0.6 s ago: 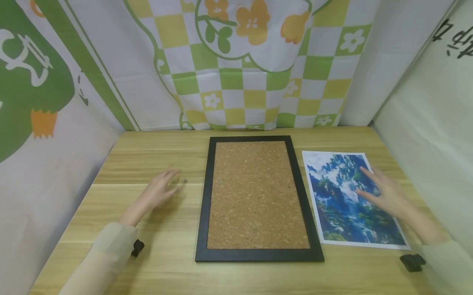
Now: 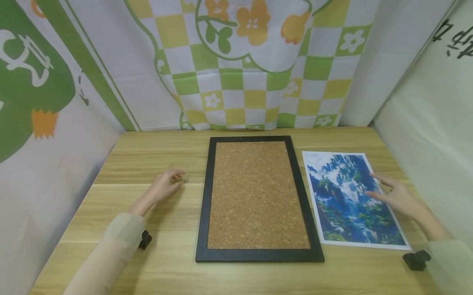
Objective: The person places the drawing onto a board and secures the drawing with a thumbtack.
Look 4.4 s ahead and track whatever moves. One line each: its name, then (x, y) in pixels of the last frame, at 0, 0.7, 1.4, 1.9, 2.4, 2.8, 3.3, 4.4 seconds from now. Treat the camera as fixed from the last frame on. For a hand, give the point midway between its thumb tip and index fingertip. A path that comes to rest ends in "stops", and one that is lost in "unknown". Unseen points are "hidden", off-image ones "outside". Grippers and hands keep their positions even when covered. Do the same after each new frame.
blue-green landscape drawing: (350, 195) (350, 195) (349, 196) (349, 197) (351, 194) (356, 184) (339, 180) (273, 182)
right hand: (370, 182) (374, 189) (372, 191) (371, 191) (380, 186) (384, 184) (366, 180) (305, 180)

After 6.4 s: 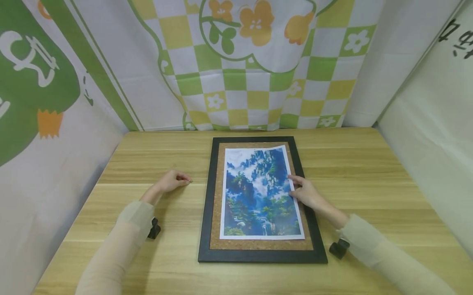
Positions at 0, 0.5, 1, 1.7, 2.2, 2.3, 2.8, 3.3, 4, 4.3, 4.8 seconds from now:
small metal thumbtack: (191, 181) (190, 181) (190, 179) (217, 155) (245, 147) (247, 146) (253, 149) stops
left hand: (194, 181) (194, 181) (194, 178) (221, 153) (247, 146) (250, 145) (256, 147) stops
right hand: (292, 183) (291, 183) (292, 186) (290, 196) stops

